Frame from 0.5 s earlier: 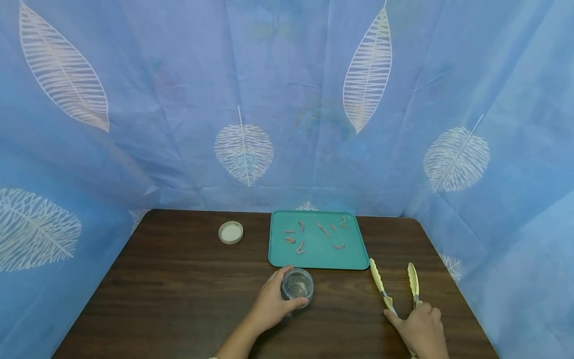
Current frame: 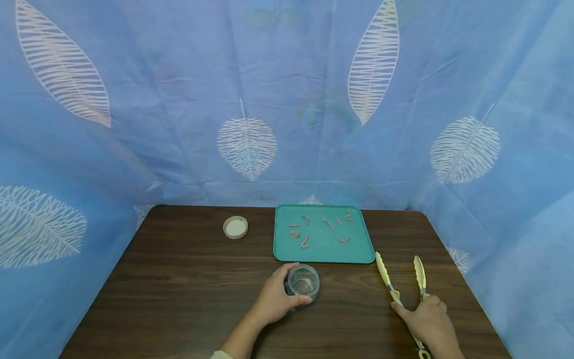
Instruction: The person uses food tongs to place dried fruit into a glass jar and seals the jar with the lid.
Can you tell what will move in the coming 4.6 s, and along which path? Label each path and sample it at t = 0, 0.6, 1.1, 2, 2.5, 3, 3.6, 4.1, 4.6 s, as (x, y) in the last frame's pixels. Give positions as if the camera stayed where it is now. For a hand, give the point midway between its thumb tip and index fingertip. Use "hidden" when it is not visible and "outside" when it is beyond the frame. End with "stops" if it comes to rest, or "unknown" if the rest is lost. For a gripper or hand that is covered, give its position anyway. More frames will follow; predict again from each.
yellow-tipped metal tongs: (409, 295) (411, 292) (392, 276) (367, 264) (367, 265) (369, 267) (368, 276) (363, 288) (348, 303)
dried fruit strip: (343, 240) (343, 240) (343, 240) (343, 240) (343, 240) (345, 242) (340, 247) (329, 255) (310, 270)
right hand: (414, 310) (416, 303) (401, 280) (376, 269) (375, 270) (378, 273) (375, 282) (370, 294) (356, 309)

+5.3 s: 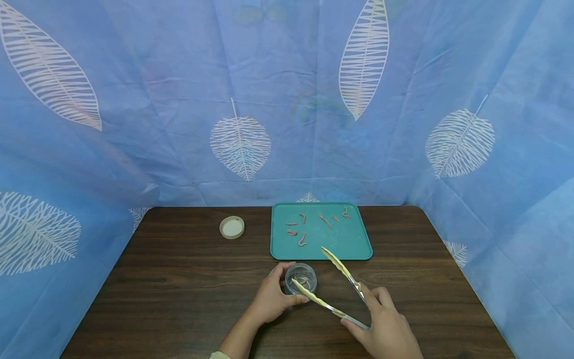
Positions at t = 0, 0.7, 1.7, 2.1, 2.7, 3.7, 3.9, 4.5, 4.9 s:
yellow-tipped metal tongs: (348, 300) (348, 288) (344, 266) (339, 265) (329, 261) (329, 261) (331, 262) (337, 266) (338, 275)
right hand: (357, 303) (356, 290) (354, 271) (347, 269) (339, 267) (339, 267) (340, 267) (346, 273) (347, 282)

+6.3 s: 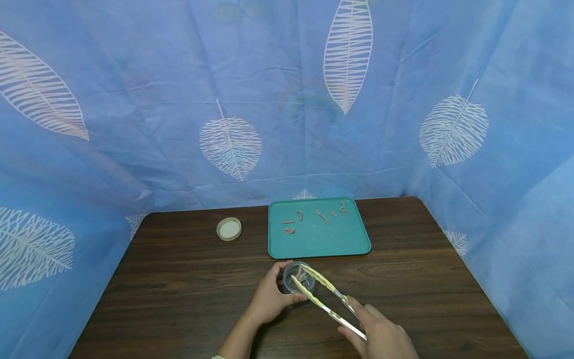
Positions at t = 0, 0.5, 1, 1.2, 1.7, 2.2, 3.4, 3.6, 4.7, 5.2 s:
yellow-tipped metal tongs: (340, 308) (347, 300) (362, 286) (368, 280) (376, 262) (375, 246) (369, 234) (367, 234) stops
right hand: (349, 314) (357, 305) (371, 292) (377, 285) (385, 266) (384, 251) (378, 240) (377, 239) (375, 238) (375, 243)

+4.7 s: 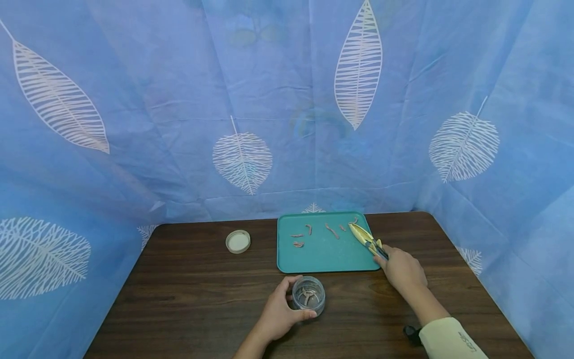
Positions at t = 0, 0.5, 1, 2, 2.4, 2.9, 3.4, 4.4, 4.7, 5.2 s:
yellow-tipped metal tongs: (376, 246) (375, 250) (373, 259) (363, 287) (358, 299) (360, 313) (359, 325) (365, 308) (374, 287) (372, 270)
curled dried fruit strip: (354, 221) (352, 223) (346, 226) (332, 247) (324, 256) (317, 269) (312, 282) hidden hidden hidden
right hand: (386, 252) (386, 257) (382, 268) (371, 295) (366, 307) (368, 320) (367, 332) (377, 312) (386, 294) (384, 278)

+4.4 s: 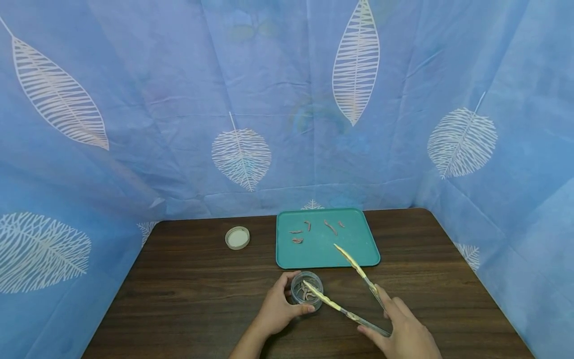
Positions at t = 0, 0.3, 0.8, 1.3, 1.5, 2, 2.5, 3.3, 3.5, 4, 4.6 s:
yellow-tipped metal tongs: (362, 303) (372, 283) (370, 266) (363, 256) (361, 254) (359, 252) (361, 257) (364, 279) (363, 288) (363, 310) (365, 320)
long dried fruit strip: (330, 227) (330, 227) (330, 227) (330, 227) (330, 227) (329, 229) (327, 230) (323, 244) (319, 250) (312, 267) (305, 288)
right hand: (375, 307) (384, 289) (382, 273) (374, 262) (373, 261) (370, 259) (372, 264) (375, 289) (374, 297) (373, 318) (374, 328)

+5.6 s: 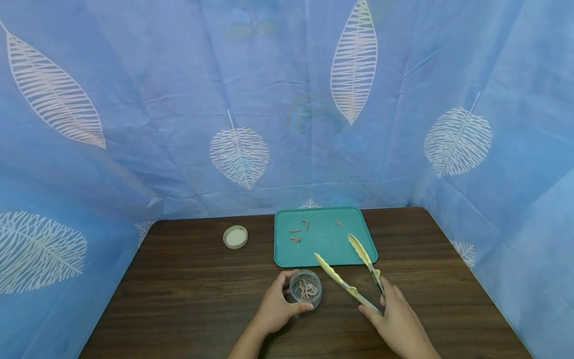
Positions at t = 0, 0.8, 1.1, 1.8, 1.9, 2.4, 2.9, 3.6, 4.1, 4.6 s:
yellow-tipped metal tongs: (365, 283) (374, 258) (369, 252) (362, 240) (362, 240) (364, 246) (361, 259) (351, 281) (351, 306) (349, 308)
short dried fruit piece: (339, 223) (339, 223) (339, 223) (337, 223) (336, 222) (338, 225) (332, 234) (314, 251) (308, 269) hidden
right hand: (377, 289) (386, 265) (380, 258) (373, 246) (374, 247) (376, 253) (374, 267) (362, 292) (361, 314) (360, 316)

